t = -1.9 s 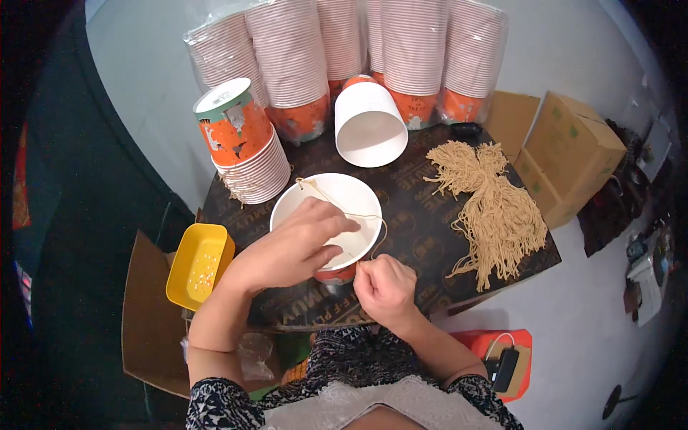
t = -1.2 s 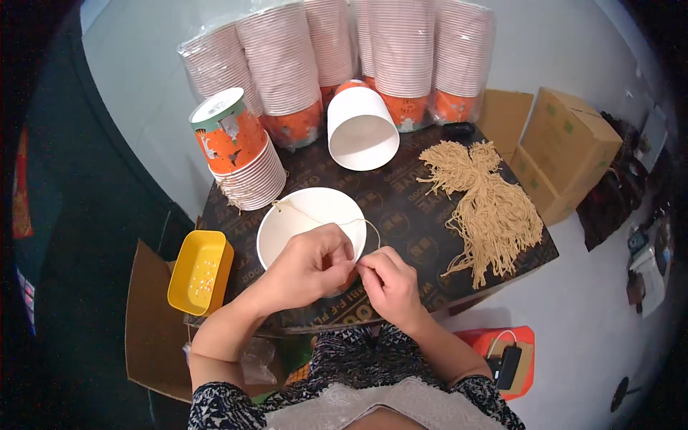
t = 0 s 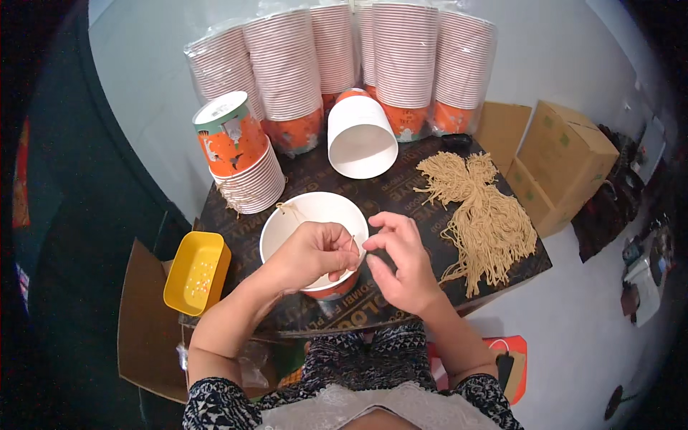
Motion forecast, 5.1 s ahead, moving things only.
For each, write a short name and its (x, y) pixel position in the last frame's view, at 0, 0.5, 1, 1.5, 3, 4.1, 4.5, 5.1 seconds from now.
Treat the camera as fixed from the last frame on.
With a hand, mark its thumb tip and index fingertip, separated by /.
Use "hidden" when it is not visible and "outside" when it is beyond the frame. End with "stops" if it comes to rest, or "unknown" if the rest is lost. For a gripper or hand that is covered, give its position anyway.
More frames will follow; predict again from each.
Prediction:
orange printed paper bucket: (317, 245) (319, 245) (319, 244) (323, 239) (324, 238) (336, 240) stops
tan twine strand: (353, 241) (353, 241) (360, 249) (322, 227) (325, 220) (356, 243) stops
left hand: (356, 261)/(354, 261) (357, 259)/(350, 258) (358, 266)/(351, 263) (352, 267)/(346, 262) (350, 262)/(348, 253) (349, 295)/(356, 286) (350, 294)/(356, 286) (350, 282)/(357, 275)
right hand: (372, 258)/(373, 245) (366, 259)/(368, 255) (373, 255)/(370, 249) (369, 260)/(359, 249) (367, 277)/(373, 271) (366, 280)/(378, 281) (366, 281)/(371, 277) (363, 287)/(365, 283)

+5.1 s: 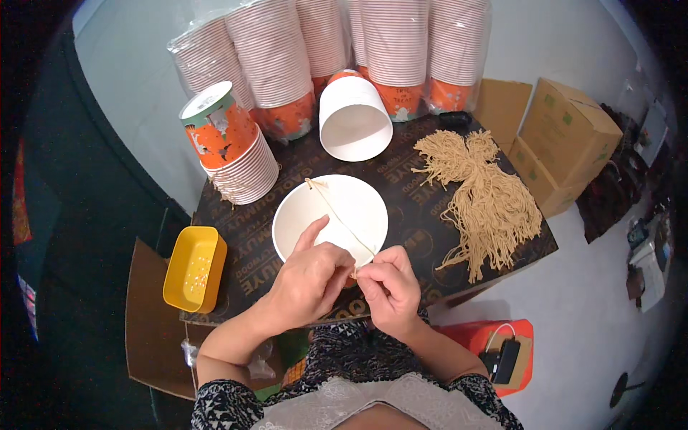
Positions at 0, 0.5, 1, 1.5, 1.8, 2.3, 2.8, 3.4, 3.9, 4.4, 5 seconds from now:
orange printed paper bucket: (330, 226) (328, 226) (335, 228) (339, 227) (302, 232) (107, 156) (196, 98) (215, 118) stops
tan twine strand: (348, 229) (347, 228) (373, 229) (367, 243) (369, 243) hidden hidden hidden hidden hidden hidden
orange printed paper bucket: (356, 132) (356, 132) (356, 132) (356, 132) (356, 132) (356, 132) (356, 132) (356, 132) (356, 132) (356, 132) (361, 151)
left hand: (345, 271)/(350, 264) (350, 278)/(350, 270) (330, 269)/(332, 267) (287, 228)/(273, 231) (244, 224)/(238, 232) (144, 119)/(141, 114) (245, 99)/(240, 93) (317, 187)/(311, 178) (329, 151)/(319, 153) (326, 147)/(322, 151) (329, 176)/(324, 179)
right hand: (358, 276)/(360, 272) (357, 274)/(359, 270) (387, 268)/(389, 270) (347, 299)/(345, 291) (370, 289)/(365, 272) (421, 273)/(414, 268) (405, 288)/(404, 282) (408, 277)/(404, 274) (396, 155)/(401, 147) (392, 136)/(398, 137) (400, 163)/(397, 147)

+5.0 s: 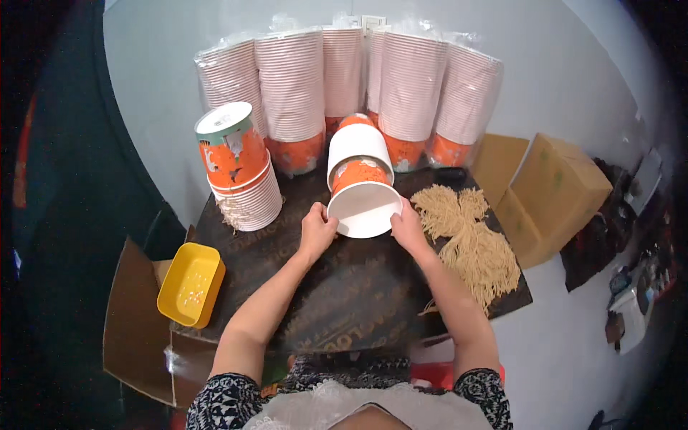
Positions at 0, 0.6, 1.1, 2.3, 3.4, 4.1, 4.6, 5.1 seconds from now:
orange printed paper bucket: (363, 201) (349, 261) (340, 273) (342, 300) (339, 264) (348, 262) (342, 264) (348, 256)
left hand: (328, 217)/(324, 219) (338, 302)/(303, 224) (320, 295)/(304, 243) (284, 270)/(312, 262) (342, 297)/(340, 291) (346, 300)/(341, 293) (282, 279)/(279, 278) (183, 276)/(178, 275)
right hand: (395, 213)/(394, 197) (402, 259)/(381, 279) (404, 273)/(381, 270) (393, 304)/(386, 281) (353, 302)/(355, 289) (345, 309)/(351, 303) (356, 306)/(364, 305) (379, 305)/(379, 300)

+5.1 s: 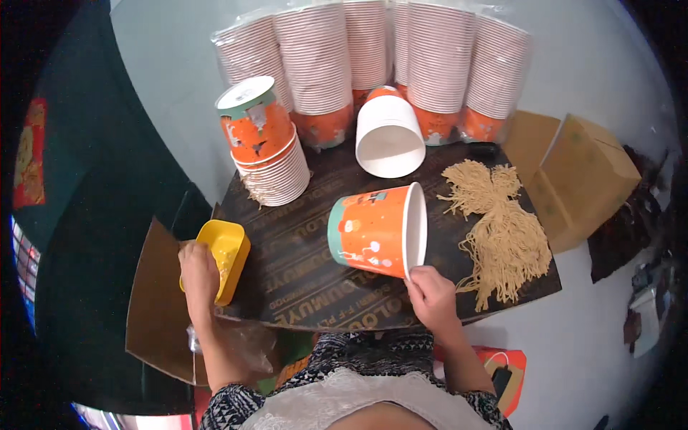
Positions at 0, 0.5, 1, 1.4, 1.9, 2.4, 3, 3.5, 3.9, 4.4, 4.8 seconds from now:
orange printed paper bucket: (380, 230) (376, 253) (374, 253) (362, 250) (361, 250) (362, 247) (360, 225) stops
left hand: (208, 252)/(204, 251) (367, 296)/(360, 206) (374, 306)/(374, 239) (377, 284)/(379, 276) (380, 287)/(379, 275) (376, 283)/(376, 279) (195, 252)/(193, 254) (194, 247)/(189, 236) (321, 287)/(328, 285) (369, 307)/(370, 306) (378, 311)/(378, 309)
right hand: (410, 283)/(410, 278) (420, 277)/(410, 262) (415, 270)/(403, 263) (398, 288)/(393, 271) (385, 294)/(381, 278) (379, 297)/(381, 285) (375, 267)/(378, 259) (473, 265)/(477, 254) (479, 264)/(477, 260) (462, 253)/(465, 248) (463, 248)/(467, 252)

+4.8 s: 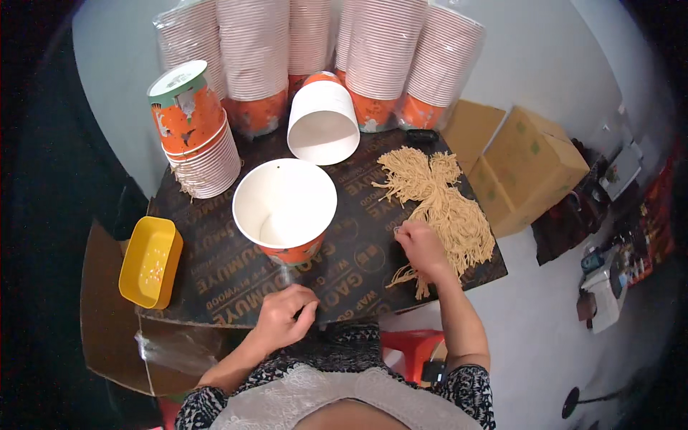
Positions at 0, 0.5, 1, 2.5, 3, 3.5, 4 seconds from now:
tan twine strand: hidden (397, 230) (389, 256) (364, 282) (371, 275) stops
left hand: (314, 303)/(313, 302) (329, 301)/(328, 302) (347, 288)/(355, 278) (304, 296)/(304, 301) (316, 304)/(314, 301) (293, 291)/(288, 296) (293, 288)/(288, 297)
right hand: (399, 234)/(403, 238) (383, 245)/(380, 254) (363, 287)/(359, 292) (380, 282)/(383, 281) (324, 301)/(320, 293) (316, 299)/(318, 297) (315, 293)/(315, 292)

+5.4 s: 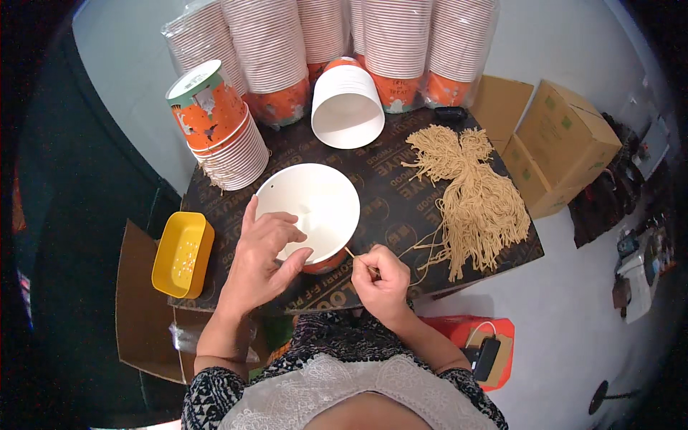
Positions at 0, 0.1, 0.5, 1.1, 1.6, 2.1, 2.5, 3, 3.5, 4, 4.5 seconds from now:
tan twine strand: (409, 250) (408, 250) (411, 248) (412, 247) (410, 248) (426, 225) (425, 222) (421, 226) (419, 229) stops
right hand: (354, 260)/(363, 267) (353, 260)/(362, 267) (353, 254)/(360, 261) (346, 251)/(352, 254) (346, 253)/(347, 256) (365, 252)/(362, 249) (362, 233)/(357, 217) (353, 240)/(357, 234) (356, 232)/(350, 221) (353, 232)/(341, 214) (352, 246)/(355, 240)

